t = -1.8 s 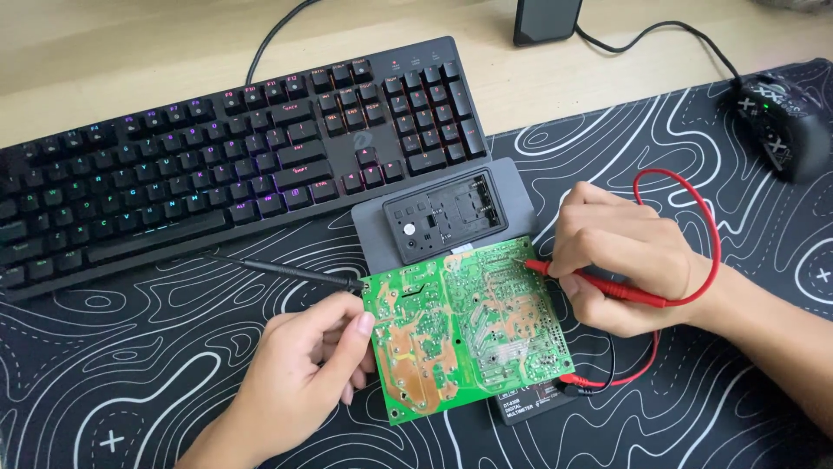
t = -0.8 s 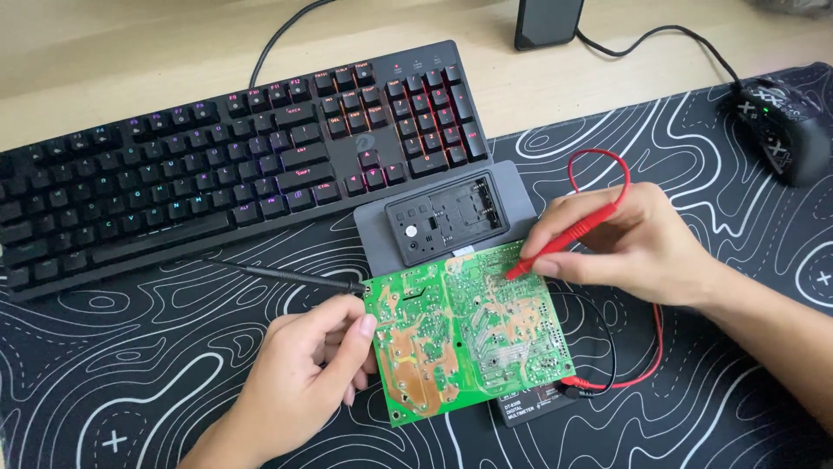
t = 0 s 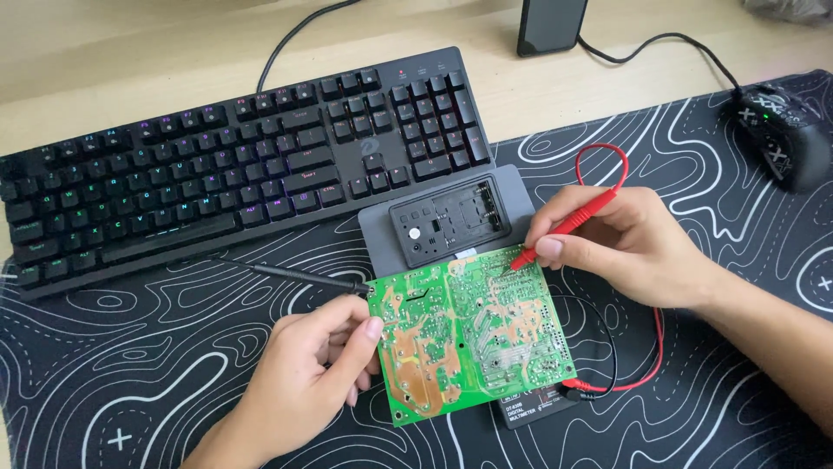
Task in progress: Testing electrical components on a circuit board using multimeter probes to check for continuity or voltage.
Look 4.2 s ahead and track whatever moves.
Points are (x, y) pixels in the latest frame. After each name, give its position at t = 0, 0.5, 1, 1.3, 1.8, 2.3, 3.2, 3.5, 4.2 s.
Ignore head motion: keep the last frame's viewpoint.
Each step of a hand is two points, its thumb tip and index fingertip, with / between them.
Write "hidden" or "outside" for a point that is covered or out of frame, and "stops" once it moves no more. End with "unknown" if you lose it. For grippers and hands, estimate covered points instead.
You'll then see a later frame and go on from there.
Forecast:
red multimeter probe: (564, 228) (566, 226) (563, 228) (565, 228) (569, 224) (573, 222) (575, 221) (577, 218) (586, 211)
right hand: (540, 247)/(530, 246) (542, 243)/(534, 246) (540, 248)/(528, 241) (541, 247)/(531, 246) (544, 240)/(540, 245) (548, 238)/(543, 240) (550, 236)/(545, 238) (552, 230)/(547, 235) (561, 221)/(559, 229)

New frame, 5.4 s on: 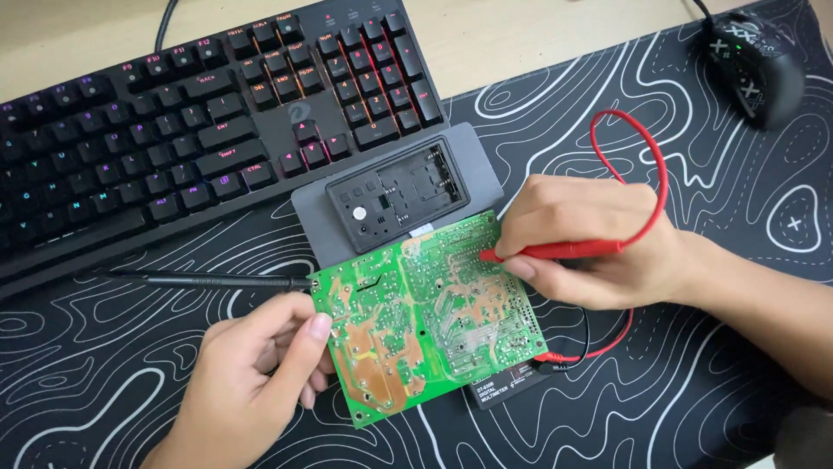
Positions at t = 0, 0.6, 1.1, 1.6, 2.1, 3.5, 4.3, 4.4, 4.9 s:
red multimeter probe: (549, 251) (534, 306) (545, 298) (558, 293) (574, 274) (549, 229) (562, 215) (564, 210) (562, 204)
right hand: (511, 265)/(501, 256) (507, 302)/(483, 287) (517, 274)/(497, 280) (533, 268)/(514, 276) (534, 255)/(524, 266) (512, 244)/(507, 248) (524, 230)/(518, 237) (526, 225)/(523, 231) (525, 220)/(519, 228)

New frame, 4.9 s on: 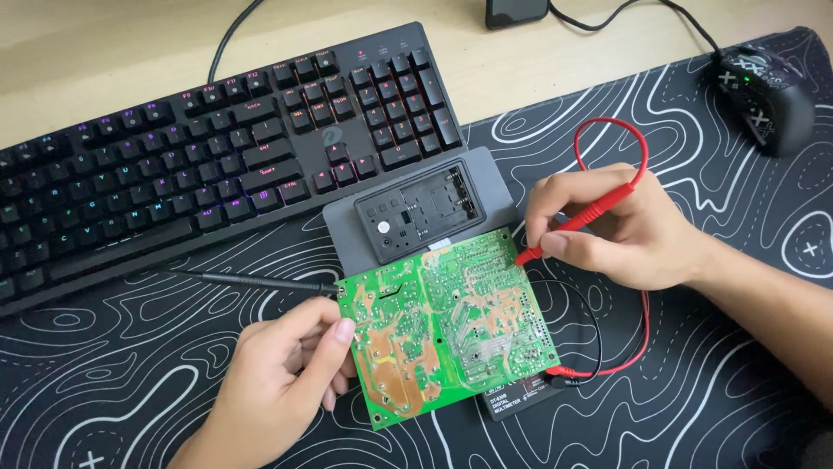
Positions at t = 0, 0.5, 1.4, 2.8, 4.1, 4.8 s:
red multimeter probe: (574, 224) (573, 222) (571, 219) (560, 221) (552, 231) (551, 232)
right hand: (539, 239)/(533, 246) (538, 238)/(531, 243) (538, 233)/(532, 241) (531, 235)/(523, 238) (523, 251)/(511, 243) (521, 252)/(511, 246)

